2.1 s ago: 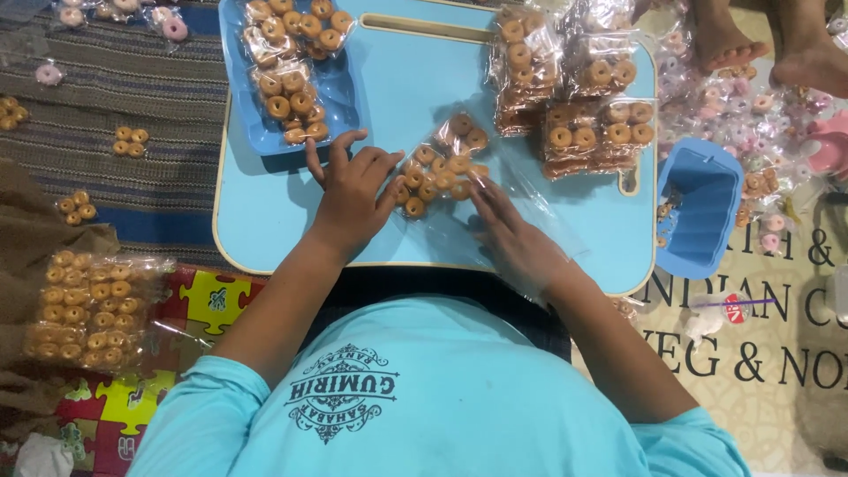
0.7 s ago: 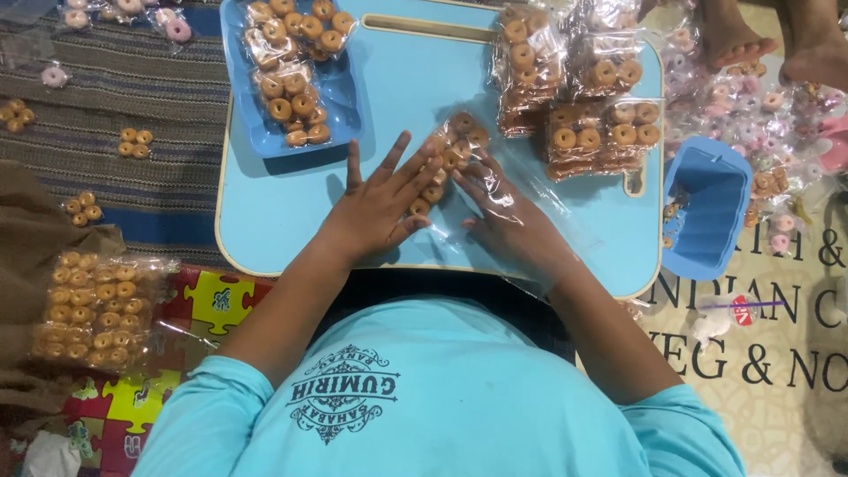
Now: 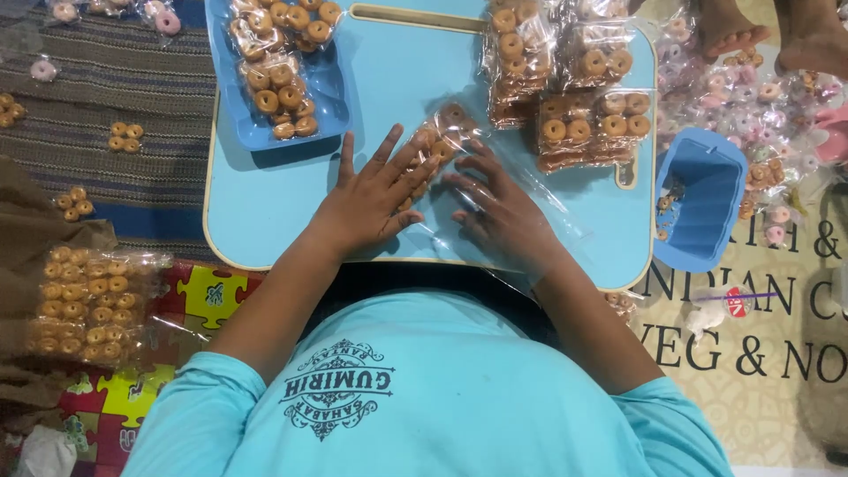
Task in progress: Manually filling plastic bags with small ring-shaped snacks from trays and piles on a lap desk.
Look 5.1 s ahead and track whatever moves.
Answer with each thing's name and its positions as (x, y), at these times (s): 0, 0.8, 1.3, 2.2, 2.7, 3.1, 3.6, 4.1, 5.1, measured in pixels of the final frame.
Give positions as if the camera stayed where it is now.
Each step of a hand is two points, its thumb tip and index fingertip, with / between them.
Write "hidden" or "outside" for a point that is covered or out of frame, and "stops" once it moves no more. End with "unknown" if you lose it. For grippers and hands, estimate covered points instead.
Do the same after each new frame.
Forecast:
large clear plastic bag: (474, 188) (472, 186) (474, 186) (472, 186) (470, 183) (466, 170) (469, 173) (475, 173) (470, 190)
left hand: (424, 215)/(434, 160) (422, 214)/(434, 161) (422, 215)/(435, 161) (455, 164)/(467, 118) (455, 174)/(459, 119) (447, 174)/(456, 123) (449, 176)/(453, 123) (466, 188)/(456, 132) (317, 124)/(289, 94)
right hand: (451, 220)/(439, 179) (450, 204)/(459, 147) (452, 207)/(457, 148) (450, 211)/(451, 171) (443, 215)/(442, 175) (472, 232)/(455, 187) (500, 221)/(486, 188) (581, 232)/(567, 230) (609, 212)/(598, 209)

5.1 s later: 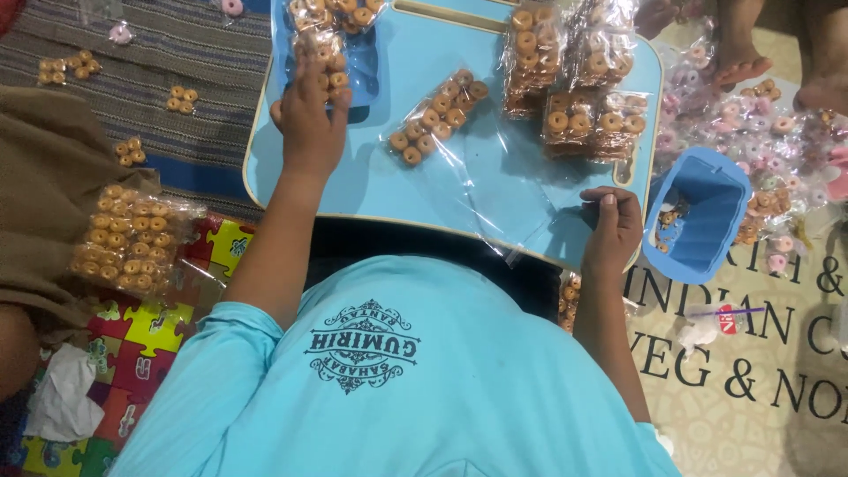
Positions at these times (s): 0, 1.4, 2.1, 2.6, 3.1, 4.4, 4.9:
small packet of ring snacks: (322, 56) (628, 239) (518, 194) (480, 139) (478, 127) stops
small packet of ring snacks: (331, 87) (331, 87) (331, 87) (331, 87) (331, 87) (331, 87) (334, 65)
left hand: (344, 93)/(322, 62) (444, 221)/(464, 199) (433, 150)/(445, 112) (433, 155)/(439, 130) (427, 154)/(435, 130) (392, 119)/(364, 103) (396, 115)/(367, 88)
right hand: (610, 199)/(600, 196) (622, 249)/(636, 244) (520, 225)/(507, 206) (481, 185)/(470, 151) (482, 174)/(481, 139) (614, 224)/(586, 222) (600, 221)/(573, 219)

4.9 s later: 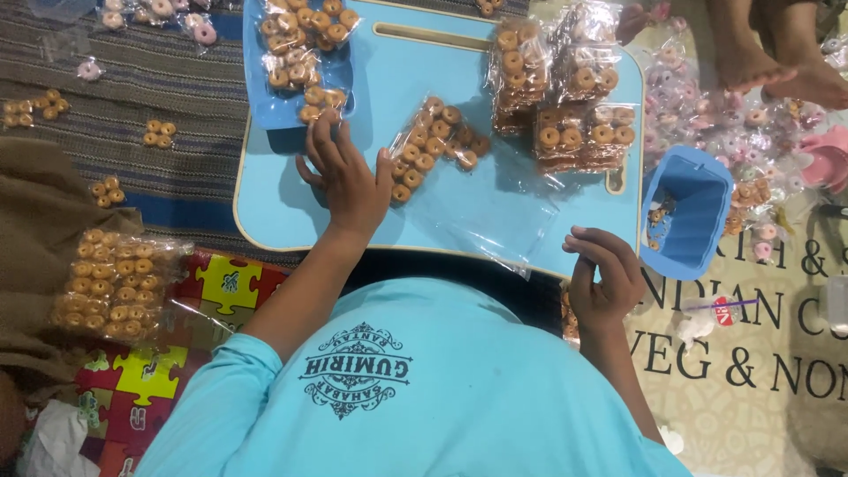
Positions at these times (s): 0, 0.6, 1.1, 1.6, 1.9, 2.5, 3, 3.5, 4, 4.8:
small packet of ring snacks: (322, 105) (433, 170) (513, 198) (546, 223) (488, 193) (451, 170) stops
small packet of ring snacks: (293, 70) (293, 70) (293, 70) (293, 70) (293, 70) (293, 70) (293, 70) (293, 70) (294, 77) (511, 251)
left hand: (385, 145)/(355, 122) (413, 183)/(422, 162) (422, 193)/(427, 165) (397, 155)/(404, 141) (404, 165)/(408, 147) (409, 172)/(414, 151) (408, 175)/(416, 152) (354, 141)/(327, 109) (307, 121)/(297, 96) (470, 291)/(490, 284)
right hand: (594, 241)/(568, 240) (493, 222)/(478, 208) (523, 211)/(527, 193) (561, 232)/(555, 225) (531, 226)/(496, 204) (483, 208)/(467, 186) (472, 211)/(453, 179) (543, 240)/(531, 220) (583, 244)/(573, 231) (508, 274)/(500, 247)

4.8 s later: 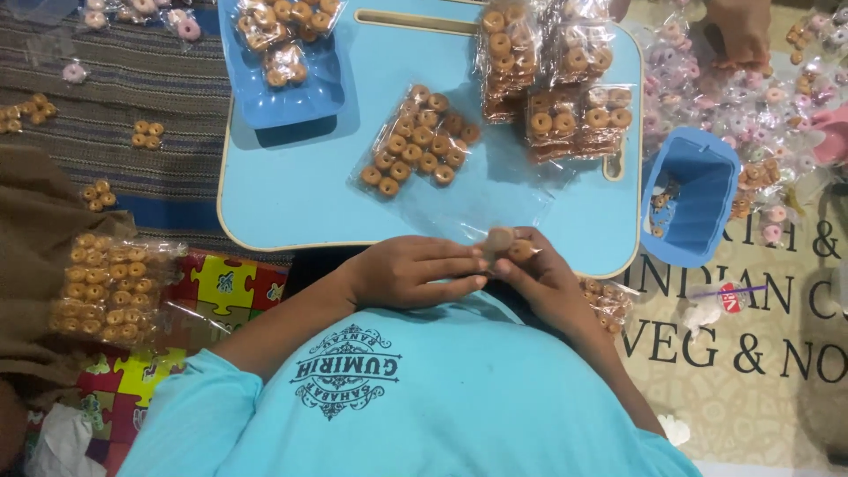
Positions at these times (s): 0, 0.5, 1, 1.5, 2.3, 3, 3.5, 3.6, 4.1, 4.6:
small packet of ring snacks: (505, 248) (600, 215) (468, 210) (442, 196) (422, 191) stops
left hand: (465, 290)/(484, 282) (385, 153)/(390, 127) (401, 163)/(409, 126) (400, 162)/(408, 126) (405, 167)/(408, 129) (417, 191)/(409, 129) stops
right hand: (504, 270)/(496, 242) (595, 219)/(599, 199) (492, 218)/(494, 198) (479, 216)/(463, 196) (453, 213)/(437, 201) (467, 199)/(450, 194) (462, 181)/(447, 172) (459, 185)/(443, 178) (456, 191)/(451, 186) (488, 200)/(462, 175)

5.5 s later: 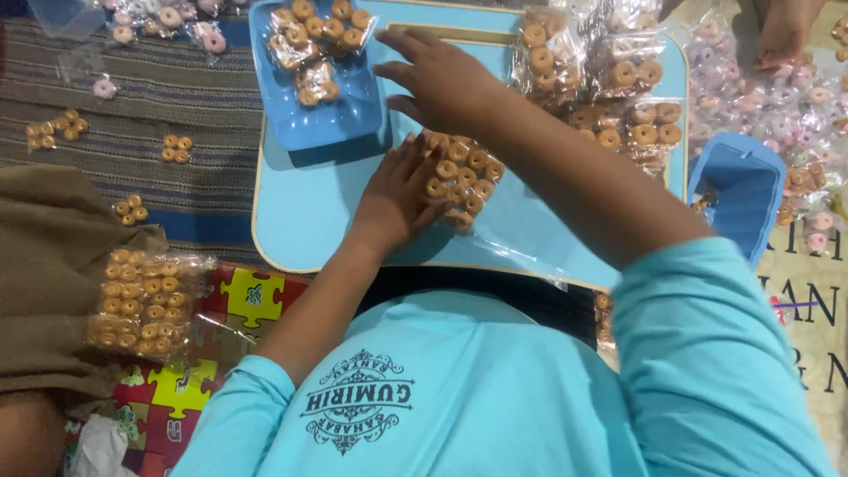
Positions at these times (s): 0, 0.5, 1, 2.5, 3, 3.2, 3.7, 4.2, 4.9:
large clear plastic bag: (493, 203) (493, 203) (493, 203) (495, 189) stops
small packet of ring snacks: (346, 27) (376, 50) (720, 202) (533, 205) (530, 206) (533, 200) (509, 162) (511, 164) (508, 155)
right hand: (393, 96)/(380, 63) (402, 76)/(384, 52) (708, 221)/(746, 198) (552, 228)/(555, 218) (543, 222)/(536, 207) (544, 218)/(541, 209) (530, 195)/(521, 168) (512, 206)/(499, 181) (513, 215)/(504, 165)

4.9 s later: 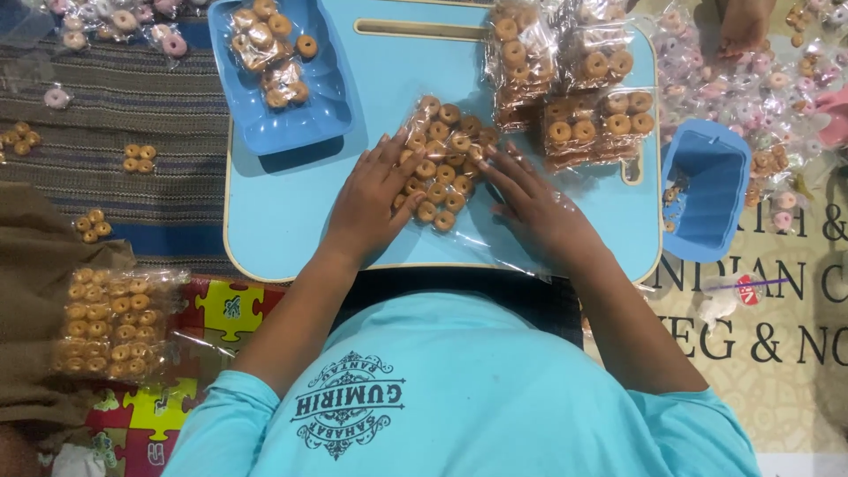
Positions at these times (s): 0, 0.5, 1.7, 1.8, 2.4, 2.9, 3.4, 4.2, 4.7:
small packet of ring snacks: (285, 86) (285, 86) (288, 85) (295, 80) (426, 170) (591, 240) (555, 225) (474, 182) (462, 171)
left hand: (424, 195)/(425, 148) (424, 194)/(423, 143) (303, 116)/(287, 99) (301, 122)/(296, 103) (419, 204)/(377, 152) (461, 262)/(477, 259) (407, 179)/(416, 142) (424, 194)/(430, 158) (424, 196)/(429, 154)
right hand: (490, 212)/(479, 162) (488, 215)/(476, 165) (537, 232)/(531, 204) (551, 227)/(543, 208) (546, 266)/(552, 245) (590, 255)/(608, 200) (563, 234)/(590, 217) (513, 215)/(497, 184) (490, 203)/(478, 169)

